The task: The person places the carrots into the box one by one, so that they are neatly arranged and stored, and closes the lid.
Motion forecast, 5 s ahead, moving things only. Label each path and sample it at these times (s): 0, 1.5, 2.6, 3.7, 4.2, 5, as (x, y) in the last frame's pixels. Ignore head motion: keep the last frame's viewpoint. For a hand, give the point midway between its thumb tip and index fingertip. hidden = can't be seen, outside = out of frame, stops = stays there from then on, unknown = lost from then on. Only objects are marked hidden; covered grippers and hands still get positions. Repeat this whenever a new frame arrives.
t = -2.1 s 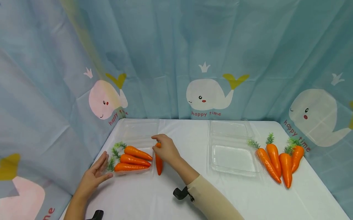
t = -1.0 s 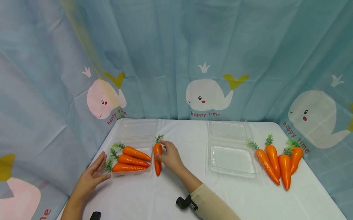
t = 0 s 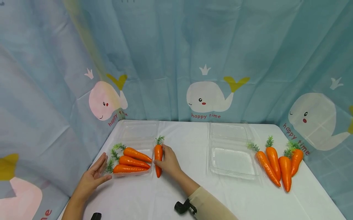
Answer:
orange toy carrot: (158, 159) (166, 152) (159, 142) (140, 143) (132, 149) (130, 159)
right hand: (154, 153) (163, 152) (157, 142) (137, 144) (128, 150) (126, 161)

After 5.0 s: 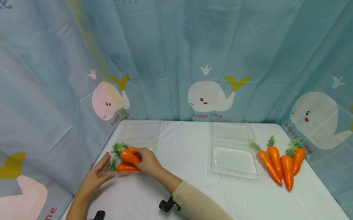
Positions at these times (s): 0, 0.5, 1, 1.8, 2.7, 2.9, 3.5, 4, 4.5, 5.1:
left hand: (106, 167) (107, 166) (109, 164) (107, 155) (111, 136) (114, 138) (115, 137) (114, 134) (113, 132) (111, 125)
right hand: (129, 159) (129, 161) (132, 161) (148, 143) (156, 135) (156, 136) (154, 137) (155, 136) (155, 133) (155, 124)

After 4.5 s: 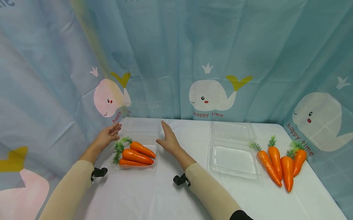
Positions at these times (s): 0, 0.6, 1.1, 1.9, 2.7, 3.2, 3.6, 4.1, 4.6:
left hand: (114, 129) (112, 123) (109, 121) (103, 127) (110, 133) (111, 136) (111, 141) (113, 146) (114, 148)
right hand: (155, 131) (155, 123) (152, 124) (149, 129) (155, 128) (156, 130) (156, 136) (156, 140) (157, 144)

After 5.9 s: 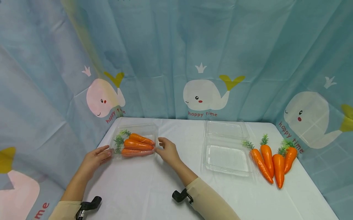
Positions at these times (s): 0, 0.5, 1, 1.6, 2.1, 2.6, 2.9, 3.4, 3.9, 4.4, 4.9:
left hand: (105, 150) (108, 156) (107, 156) (106, 156) (106, 156) (97, 147) (97, 137) (122, 130) (153, 135) (176, 138) (196, 146)
right hand: (152, 144) (150, 149) (150, 150) (149, 150) (150, 150) (156, 148) (159, 146) (175, 142) (195, 141) (214, 143) (231, 146)

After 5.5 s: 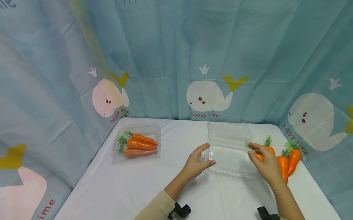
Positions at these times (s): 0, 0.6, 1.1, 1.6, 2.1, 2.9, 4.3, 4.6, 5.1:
orange toy carrot: (294, 160) (294, 160) (294, 160) (294, 157) (293, 159) (292, 159) (292, 149) (285, 146) (272, 145)
right hand: (247, 149) (263, 149) (279, 150) (291, 155) (296, 159) (295, 163) (296, 153) (289, 151) (275, 150)

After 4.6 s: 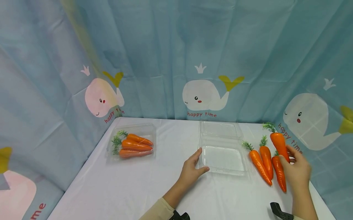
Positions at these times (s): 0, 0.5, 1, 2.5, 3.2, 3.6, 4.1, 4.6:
orange toy carrot: (281, 147) (268, 146) (249, 146) (225, 162) (224, 165) stops
right hand: (284, 151) (271, 150) (250, 149) (226, 164) (224, 166) (225, 160) (245, 152) (260, 150)

